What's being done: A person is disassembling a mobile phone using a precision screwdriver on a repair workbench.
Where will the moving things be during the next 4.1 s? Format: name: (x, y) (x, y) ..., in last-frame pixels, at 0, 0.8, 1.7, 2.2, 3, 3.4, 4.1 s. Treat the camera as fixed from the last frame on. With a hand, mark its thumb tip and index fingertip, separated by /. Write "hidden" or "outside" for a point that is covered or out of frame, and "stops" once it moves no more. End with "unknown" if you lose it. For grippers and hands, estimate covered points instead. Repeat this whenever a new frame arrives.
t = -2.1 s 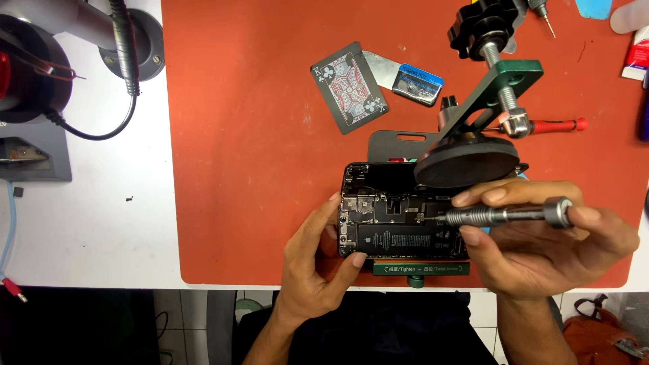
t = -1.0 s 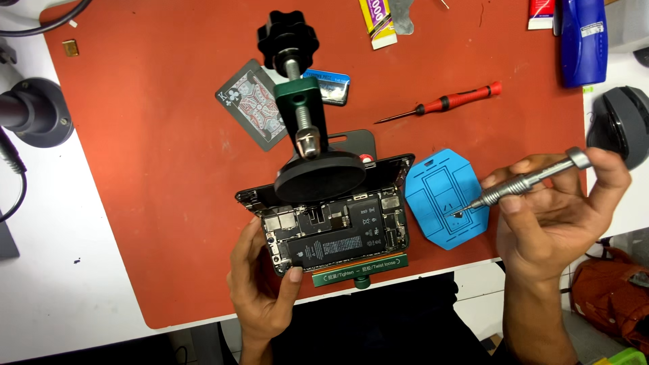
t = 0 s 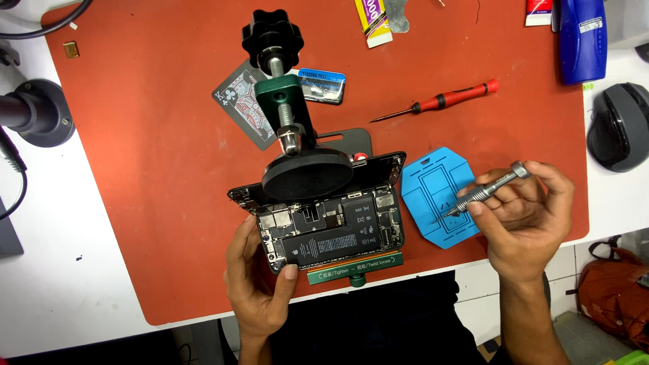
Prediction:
silver precision screwdriver: (485, 191) (499, 173) (501, 151) (496, 166) (504, 162) (500, 161) (498, 163)
left hand: (291, 264)/(252, 219) (291, 263)/(252, 218) (291, 264)/(252, 220) (292, 264)/(253, 218) (310, 303)/(298, 308) (459, 257)/(438, 222) (484, 233)/(436, 184)
right hand: (474, 204)/(528, 168) (486, 180)/(550, 148) (488, 157)/(556, 128) (483, 173)/(553, 156) (495, 168)/(567, 144) (485, 166)/(558, 145) (481, 166)/(554, 151)

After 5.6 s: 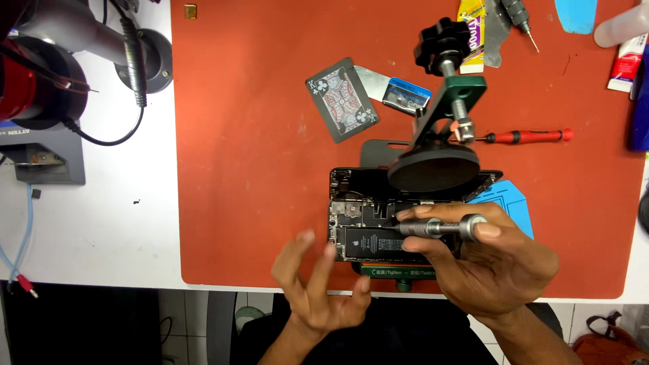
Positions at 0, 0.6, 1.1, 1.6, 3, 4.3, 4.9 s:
silver precision screwdriver: (436, 227) (424, 226) (415, 244) (414, 240) (408, 238) (402, 240) (402, 235)
left hand: (363, 281)/(334, 251) (365, 273)/(325, 214) (368, 272)/(326, 215) (357, 282)/(326, 216) (346, 294)/(320, 220) (347, 286)/(325, 219) (343, 288)/(326, 219)
right hand: (410, 244)/(483, 229) (398, 241)/(461, 224) (376, 257)/(433, 256) (370, 248)/(433, 251) (412, 241)/(435, 252) (408, 241)/(426, 245) (408, 232)/(422, 238)

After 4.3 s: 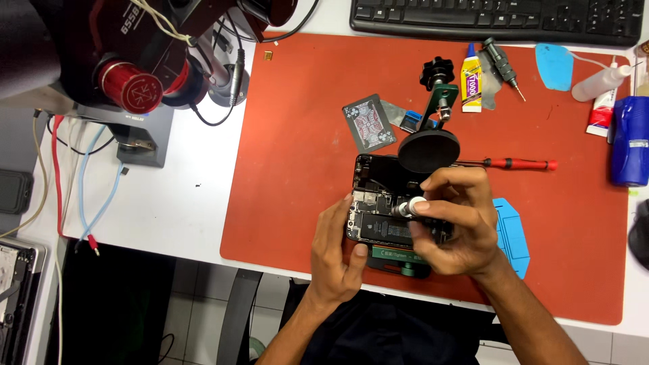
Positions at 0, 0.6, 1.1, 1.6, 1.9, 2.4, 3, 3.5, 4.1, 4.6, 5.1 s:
silver precision screwdriver: (408, 208) (408, 204) (410, 205) (410, 205) (419, 198) (494, 198) (550, 196) (543, 195) (539, 198) (544, 199) (548, 200)
left hand: (362, 244)/(349, 198) (359, 246)/(350, 199) (359, 245)/(350, 198) (360, 245)/(351, 198) (360, 245)/(350, 198) (364, 245)/(352, 201) (362, 242)/(346, 202) (360, 241)/(346, 202) (500, 322)/(488, 292) (530, 271)/(496, 227) (534, 268)/(498, 221)
right hand: (413, 215)/(424, 206) (413, 209)/(421, 200) (395, 218)/(425, 201) (394, 219)/(423, 202) (402, 214)/(434, 192) (483, 210)/(541, 185) (542, 200)/(592, 177) (538, 197)/(583, 172) (537, 200)/(576, 173) (542, 203)/(577, 176) (547, 203)/(583, 179)

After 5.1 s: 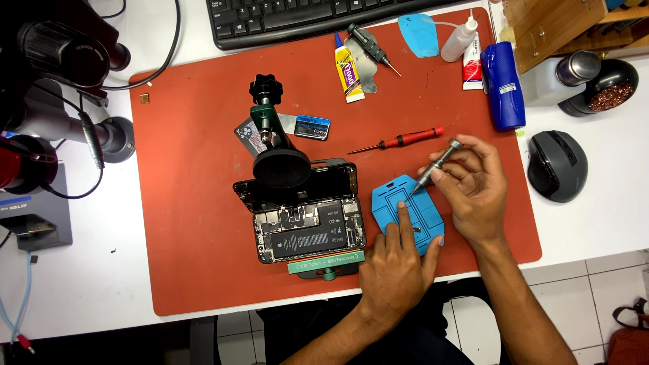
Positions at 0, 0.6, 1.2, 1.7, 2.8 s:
silver precision screwdriver: (434, 169) (447, 163) (451, 176) (319, 215) (262, 218)
left hand: (441, 236)/(400, 201) (449, 243)/(397, 208) (387, 293)/(379, 288) (258, 273)/(236, 261) (283, 272)/(238, 218)
right hand: (434, 173)/(455, 142) (449, 166)/(472, 135) (451, 177)/(489, 150) (321, 228)/(340, 201) (265, 229)/(263, 206)

